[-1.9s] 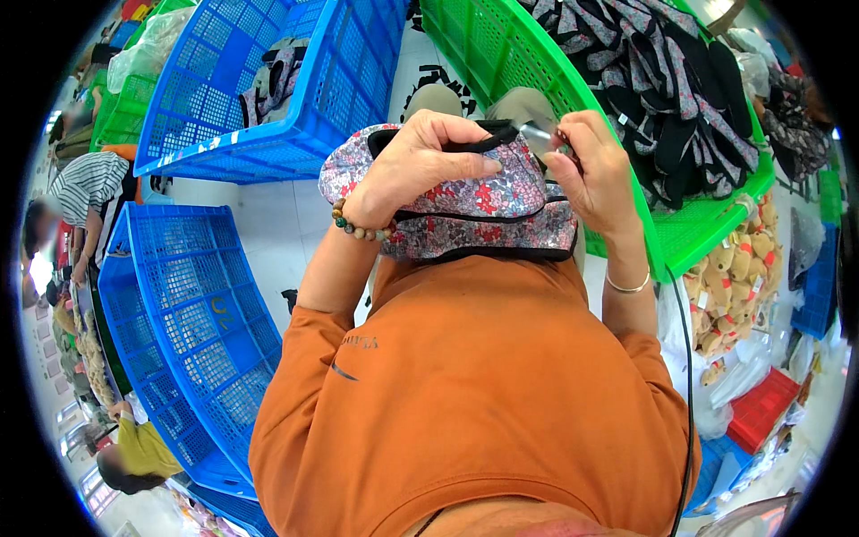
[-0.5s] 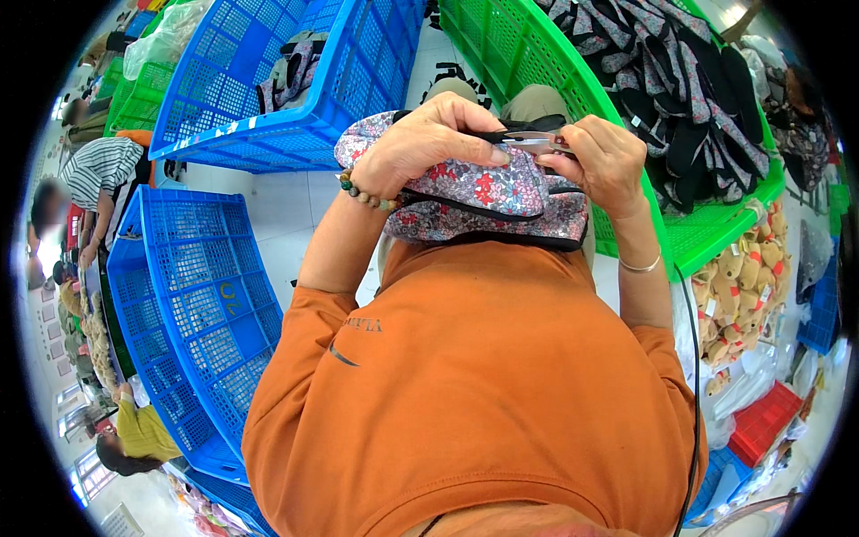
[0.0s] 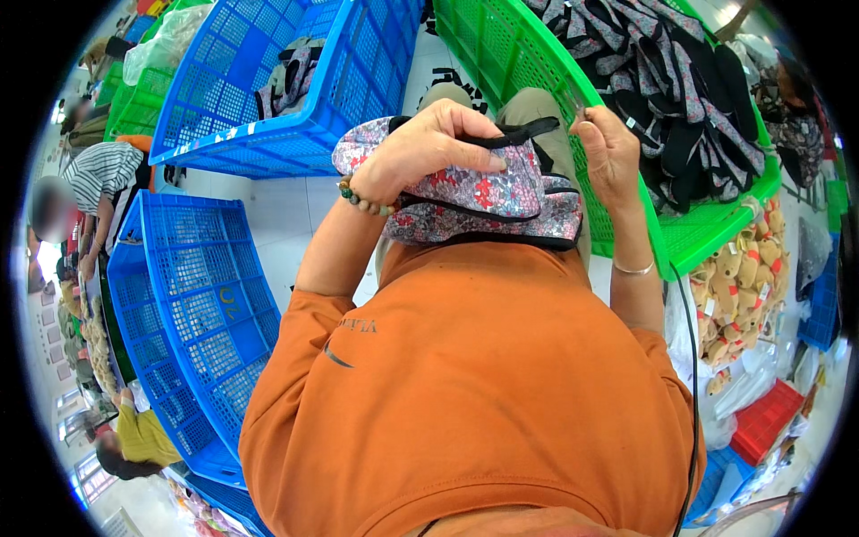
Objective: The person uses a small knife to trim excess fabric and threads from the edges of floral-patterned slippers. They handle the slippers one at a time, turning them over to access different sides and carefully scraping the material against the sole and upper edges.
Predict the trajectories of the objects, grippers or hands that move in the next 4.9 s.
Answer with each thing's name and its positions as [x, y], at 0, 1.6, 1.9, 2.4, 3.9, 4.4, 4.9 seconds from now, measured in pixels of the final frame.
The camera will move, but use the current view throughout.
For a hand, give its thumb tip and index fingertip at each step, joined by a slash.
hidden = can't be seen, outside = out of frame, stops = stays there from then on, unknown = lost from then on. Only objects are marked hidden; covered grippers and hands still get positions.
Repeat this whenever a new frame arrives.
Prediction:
floral slipper with black sole: [454, 177] [441, 154] [455, 153] [462, 162] [440, 169] [427, 184] [429, 191]
small metal thread snips: [580, 113] [527, 96] [513, 110] [543, 123] [552, 114] [533, 102] [559, 112]
left hand: [501, 167]/[512, 157] [468, 125]/[476, 115] [484, 124]/[490, 119] [488, 136]/[495, 129] [493, 131]/[505, 123] [462, 144]/[473, 116] [484, 123]/[498, 122]
right hand: [572, 123]/[577, 127] [497, 118]/[505, 111] [496, 119]/[508, 106] [532, 131]/[550, 129] [508, 128]/[543, 139] [506, 140]/[527, 135] [512, 147]/[526, 134]

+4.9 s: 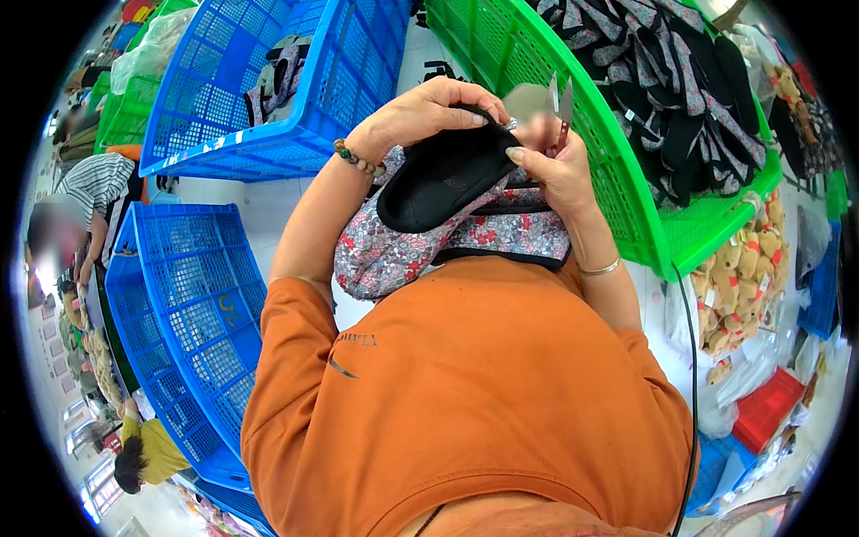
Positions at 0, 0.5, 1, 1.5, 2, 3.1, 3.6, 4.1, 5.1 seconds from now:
floral slipper with black sole: [424, 201] [420, 214] [422, 195] [433, 208] [432, 207] [418, 230] [415, 243] stops
small metal thread snips: [560, 114] [557, 117] [550, 105] [545, 123] [531, 122] [533, 128] [534, 133] [530, 189] [533, 189]
left hand: [481, 127]/[495, 126] [458, 139]/[477, 129] [484, 114]/[496, 116] [499, 129]/[508, 129] [496, 127]/[507, 126] [476, 147]/[483, 145] [467, 174]/[482, 169] [477, 182]/[484, 180] [482, 186]/[490, 181]
right hand: [511, 152]/[525, 138] [521, 160]/[524, 144] [513, 147]/[519, 122] [510, 140]/[519, 122] [513, 126]/[524, 115] [500, 156]/[505, 135] [500, 169]/[507, 148] [525, 204]/[560, 204] [523, 197]/[559, 204]

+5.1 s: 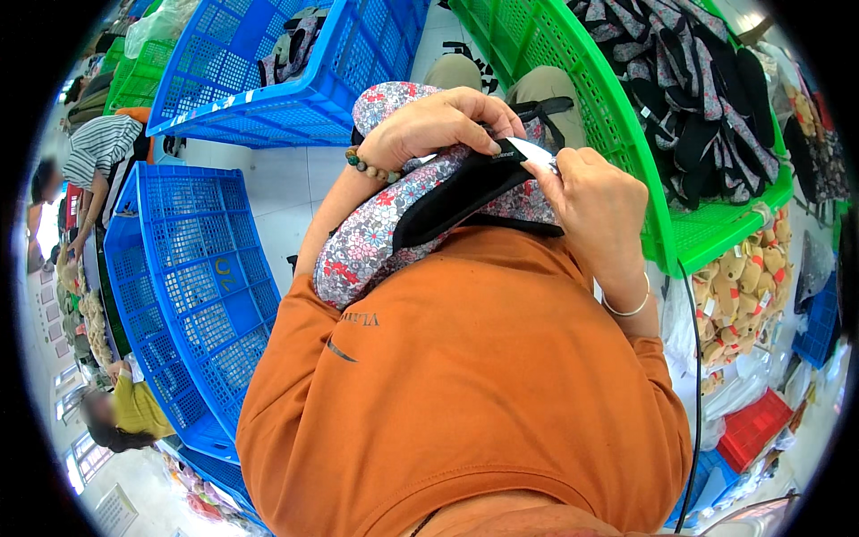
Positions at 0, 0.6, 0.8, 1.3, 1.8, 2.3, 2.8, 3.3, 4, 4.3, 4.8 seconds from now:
floral slipper with black sole: [419, 212] [420, 213] [419, 207] [418, 197] [421, 142] [450, 136] [490, 116] [453, 134] [455, 152] stops
small metal thread snips: [544, 160] [535, 125] [531, 122] [549, 103] [560, 117] [506, 82] [571, 67] [588, 81] [541, 99] [526, 129] [521, 127]
left hand: [492, 153]/[500, 149] [467, 169]/[478, 149] [461, 160]/[467, 152] [458, 130]/[478, 131] [466, 57]/[475, 59] [476, 51]/[481, 49] [488, 120]/[507, 70] [450, 151]/[445, 119] [463, 163]/[437, 140] [468, 164]/[432, 145] [465, 162]/[439, 141]
right hand: [533, 166]/[569, 178] [520, 145]/[523, 138] [515, 143]/[518, 139] [532, 107]/[532, 120] [520, 128]/[532, 104] [479, 115]/[489, 107] [538, 80]/[535, 79] [566, 91]/[550, 91] [511, 97]/[525, 94] [516, 141]/[549, 144] [510, 137]/[550, 150]

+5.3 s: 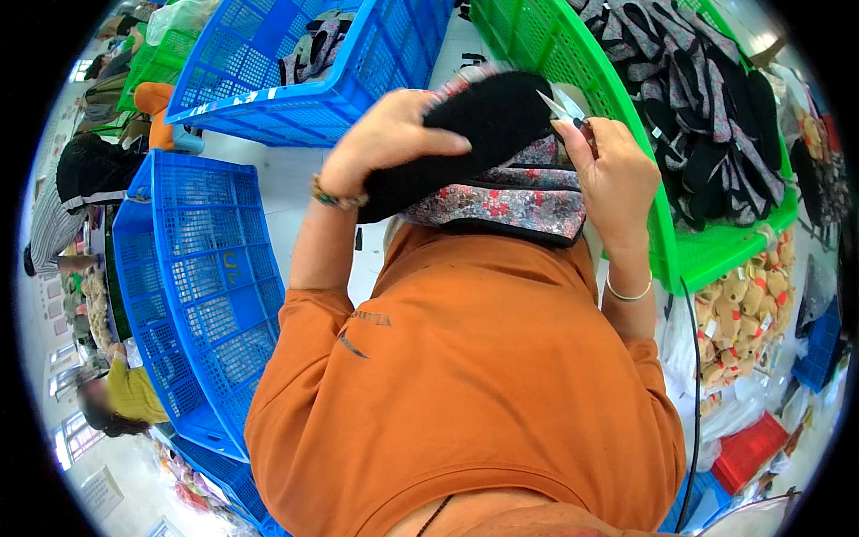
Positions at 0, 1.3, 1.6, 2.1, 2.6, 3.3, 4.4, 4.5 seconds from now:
floral slipper with black sole: [456, 141] [450, 150] [451, 156] [447, 157] [450, 159] [454, 157] [431, 103] [429, 97]
small metal thread snips: [569, 117] [521, 139] [604, 89] [546, 137] [546, 134] [574, 142] [527, 146] [533, 144]
left hand: [460, 140]/[455, 121] [451, 122]/[471, 109] [445, 128]/[469, 119] [429, 126]/[460, 122] [431, 131]/[465, 125] [433, 131]/[467, 125] [409, 53]/[428, 55] [394, 42]/[407, 42]
right hand: [555, 128]/[587, 143] [506, 148]/[530, 126] [567, 89]/[575, 97] [534, 149]/[559, 147] [536, 146]/[573, 155] [564, 126]/[576, 140] [516, 158]/[526, 152] [523, 153]/[531, 144]

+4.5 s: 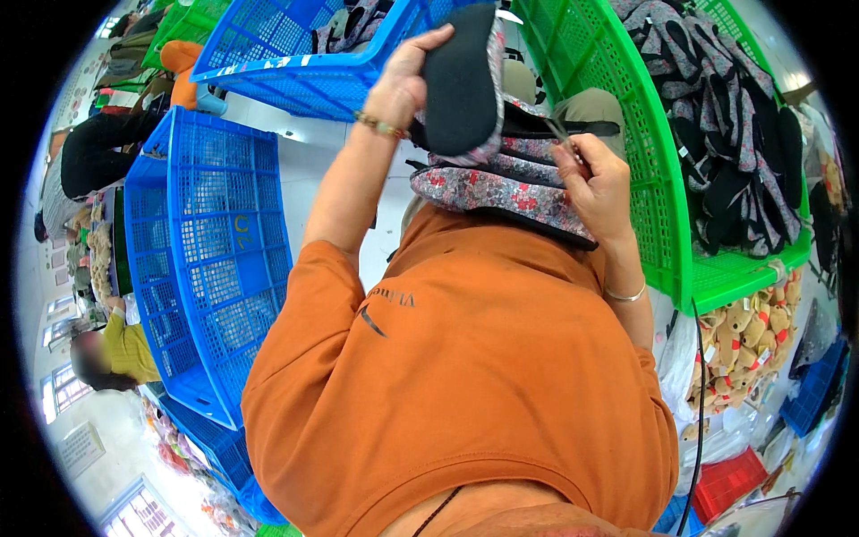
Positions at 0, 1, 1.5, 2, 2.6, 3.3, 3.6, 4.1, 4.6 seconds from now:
floral slipper with black sole: [464, 83] [339, 48] stops
floral slipper with black sole: hidden [499, 118] [576, 119] [549, 132] [553, 129] [525, 128] stops
small metal thread snips: [566, 144] [605, 129] [636, 132] [595, 106] [596, 97] [603, 126] [599, 162] [601, 168] [593, 151]
left hand: [433, 25]/[445, 26] [557, 145]/[553, 131] [559, 107]/[577, 104] [527, 119]/[540, 121] [549, 119]/[561, 101] [570, 123]/[564, 133] [564, 115]/[575, 117] [571, 117]/[569, 119] [583, 124]/[591, 123]
right hand: [555, 152]/[565, 144] [595, 134]/[599, 140] [615, 141]/[612, 150] [583, 117]/[576, 125] [582, 109]/[572, 115] [593, 136]/[583, 151] [592, 168]/[615, 180] [592, 182]/[625, 198] [582, 159]/[613, 173]

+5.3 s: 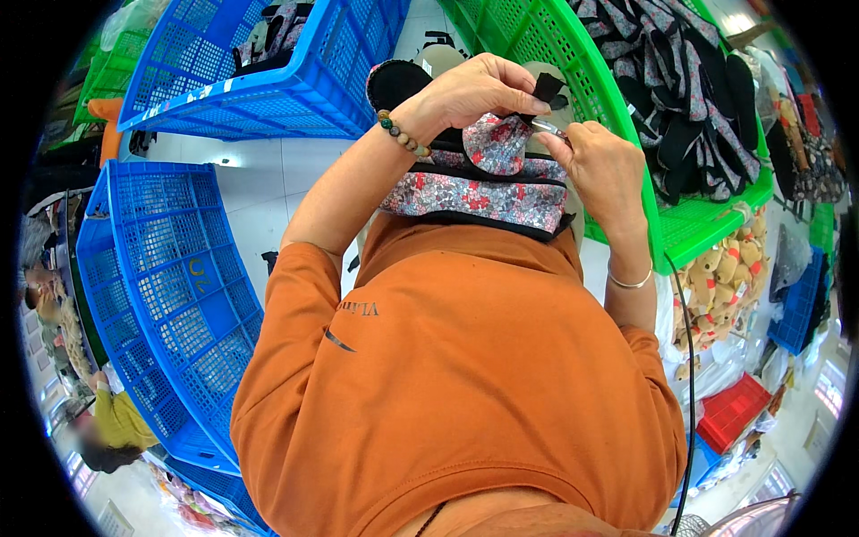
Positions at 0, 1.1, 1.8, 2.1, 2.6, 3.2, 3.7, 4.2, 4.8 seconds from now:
floral slipper with black sole: [470, 124] [466, 121] [487, 127] [439, 127] [435, 118] [434, 115] [426, 113] stops
small metal thread snips: [553, 132] [565, 133] [629, 128] [579, 124] [621, 105] [563, 118] [556, 121] [553, 128] [532, 129]
left hand: [537, 106]/[540, 108] [507, 139]/[504, 117] [519, 149]/[520, 121] [515, 148]/[525, 138] [467, 152]/[473, 138] [504, 148]/[509, 125] [492, 112]/[486, 115] [480, 109]/[480, 112] [484, 129]/[483, 127]
right hand: [542, 140]/[578, 153] [559, 139]/[581, 157] [597, 125]/[597, 139] [553, 136]/[556, 140] [578, 114]/[572, 119] [537, 125]/[539, 115] [540, 127]/[538, 126] [539, 132]/[539, 140] [522, 138]/[525, 142]

